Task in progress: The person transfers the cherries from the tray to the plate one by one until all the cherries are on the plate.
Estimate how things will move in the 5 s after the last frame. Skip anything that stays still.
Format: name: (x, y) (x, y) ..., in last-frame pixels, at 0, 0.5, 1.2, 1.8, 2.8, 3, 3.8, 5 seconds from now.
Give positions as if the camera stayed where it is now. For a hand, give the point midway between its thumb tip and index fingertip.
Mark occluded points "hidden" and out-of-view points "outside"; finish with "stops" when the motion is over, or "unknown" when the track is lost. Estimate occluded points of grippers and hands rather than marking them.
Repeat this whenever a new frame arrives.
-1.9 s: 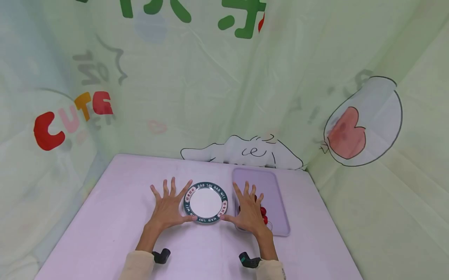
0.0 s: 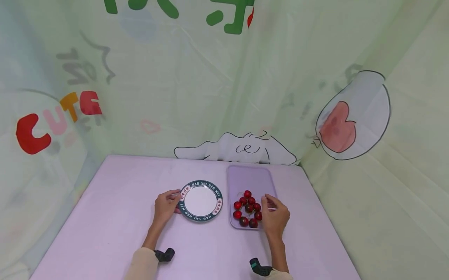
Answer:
right hand: (275, 195) (286, 201) (282, 211) (279, 218) (278, 222) (279, 220) (281, 216) (281, 214)

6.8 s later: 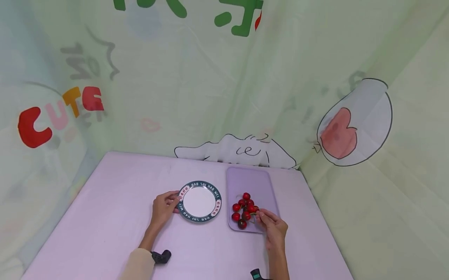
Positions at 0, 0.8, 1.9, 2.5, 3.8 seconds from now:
pair of red cherries on a joined stem: (250, 212) (239, 207) (225, 205) (217, 207) (207, 210)
right hand: (271, 210) (260, 205) (246, 201) (239, 202) (228, 205)

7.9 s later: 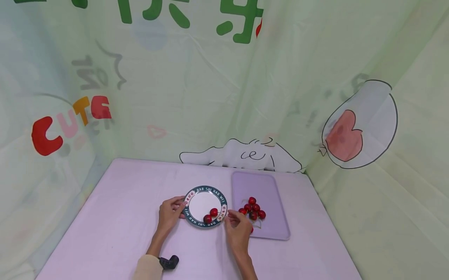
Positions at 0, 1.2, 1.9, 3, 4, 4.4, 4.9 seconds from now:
right hand: (237, 213) (262, 210) (270, 213) (266, 219) (263, 219) stops

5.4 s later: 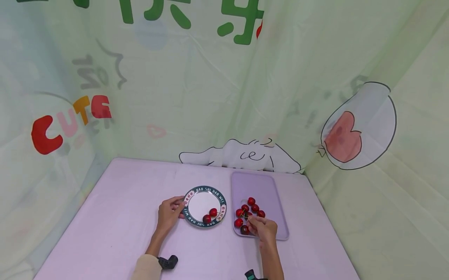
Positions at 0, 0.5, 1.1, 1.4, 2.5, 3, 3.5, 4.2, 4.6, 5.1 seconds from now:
pair of red cherries on a joined stem: (239, 218) (238, 215) (235, 212) (235, 212) (227, 210) (222, 209) (216, 210) (208, 211) (205, 212) (203, 215)
right hand: (260, 216) (260, 215) (256, 214) (256, 214) (248, 211) (243, 211) (236, 212) (229, 211) (225, 212) (223, 212)

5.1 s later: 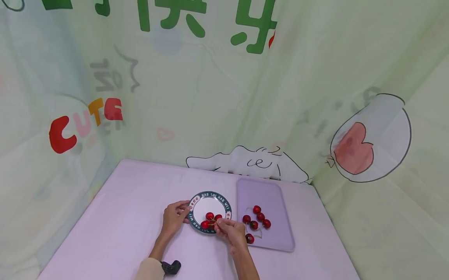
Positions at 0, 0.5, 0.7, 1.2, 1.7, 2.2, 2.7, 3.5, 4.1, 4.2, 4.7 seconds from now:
right hand: (228, 218) (227, 221) (228, 221) (228, 222) (230, 223) (242, 222) (262, 221) (277, 224) (278, 228) (278, 228) (273, 232)

